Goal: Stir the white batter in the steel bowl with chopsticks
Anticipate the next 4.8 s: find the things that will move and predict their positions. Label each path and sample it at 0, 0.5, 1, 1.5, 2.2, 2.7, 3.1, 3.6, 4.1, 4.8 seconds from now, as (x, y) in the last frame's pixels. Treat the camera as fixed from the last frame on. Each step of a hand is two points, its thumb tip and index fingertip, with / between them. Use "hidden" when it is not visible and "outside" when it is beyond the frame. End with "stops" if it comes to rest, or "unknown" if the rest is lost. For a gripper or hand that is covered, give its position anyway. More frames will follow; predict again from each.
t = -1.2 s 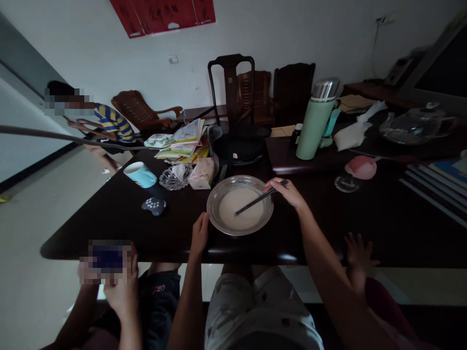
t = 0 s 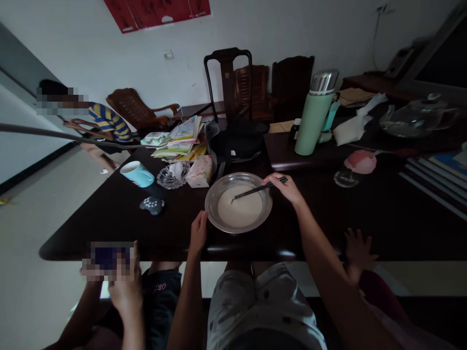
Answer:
pair of black chopsticks: (260, 189) (270, 186) (269, 193) (259, 194) (261, 194) (264, 186) (265, 187) (269, 193) (260, 195) (272, 191)

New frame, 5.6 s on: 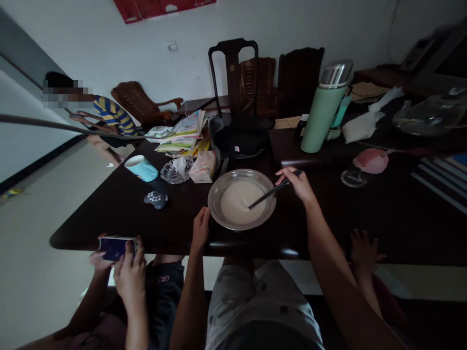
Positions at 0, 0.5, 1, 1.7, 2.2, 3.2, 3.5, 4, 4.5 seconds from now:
pair of black chopsticks: (275, 190) (267, 192) (268, 185) (274, 191) (272, 188) (266, 190) (274, 189) (266, 191) (269, 183)
left hand: (211, 208)/(211, 220) (211, 208)/(211, 220) (211, 208)/(211, 220) (211, 208)/(211, 220) (194, 218)/(196, 215) (211, 208)/(211, 220) stops

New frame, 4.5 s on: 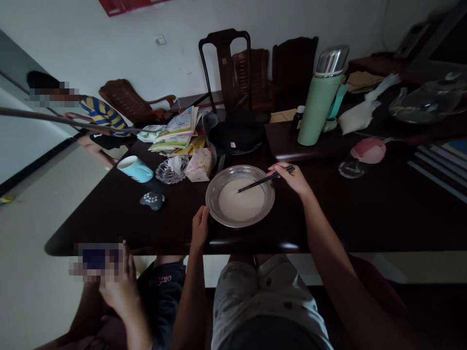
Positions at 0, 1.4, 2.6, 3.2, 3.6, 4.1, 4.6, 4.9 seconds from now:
right hand: (275, 166)/(269, 171) (279, 162)/(273, 170) (280, 159)/(273, 169) (276, 162)/(275, 174) (279, 161)/(278, 173) (283, 158)/(280, 170) (276, 162)/(274, 174) (279, 160)/(277, 174)

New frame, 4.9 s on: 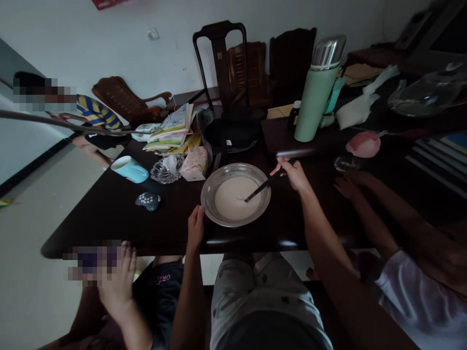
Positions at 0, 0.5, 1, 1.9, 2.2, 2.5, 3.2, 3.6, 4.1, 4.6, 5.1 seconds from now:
pair of black chopsticks: (270, 181) (263, 184) (258, 183) (264, 175) (257, 182) (264, 183) (270, 179) (271, 179) (259, 186) (260, 179) (270, 177)
right hand: (274, 157)/(273, 172) (270, 161)/(269, 173) (268, 164)/(262, 167) (272, 160)/(267, 165) (268, 164)/(262, 169) (272, 162)/(266, 168) (276, 158)/(269, 166) (275, 159)/(269, 167) (269, 164)/(264, 171) (270, 163)/(266, 169) (276, 159)/(270, 167)

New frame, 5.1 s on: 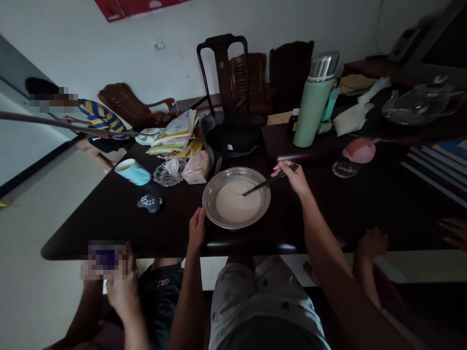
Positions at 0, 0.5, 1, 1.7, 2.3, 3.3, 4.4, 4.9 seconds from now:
pair of black chopsticks: (270, 181) (264, 187) (258, 182) (260, 188) (269, 179) (260, 181) (257, 187) (264, 178)
left hand: (205, 208)/(206, 221) (205, 209)/(206, 221) (205, 208)/(205, 221) (204, 209)/(205, 220) (210, 211)/(208, 196) (210, 211)/(201, 194) stops
right hand: (275, 163)/(270, 171) (271, 167)/(266, 174) (269, 167)/(264, 172) (270, 168)/(264, 174) (275, 163)/(269, 170) (270, 168)/(265, 174) (267, 170)/(263, 177) (272, 166)/(266, 172)

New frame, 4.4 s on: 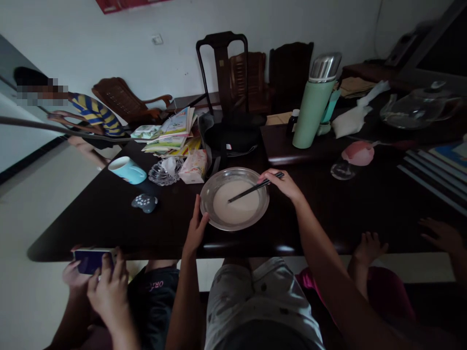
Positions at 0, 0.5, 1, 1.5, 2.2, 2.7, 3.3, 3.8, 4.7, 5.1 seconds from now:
pair of black chopsticks: (256, 188) (264, 178) (266, 186) (258, 189) (265, 190) (256, 188) (269, 185) (259, 190) (261, 181) (262, 181)

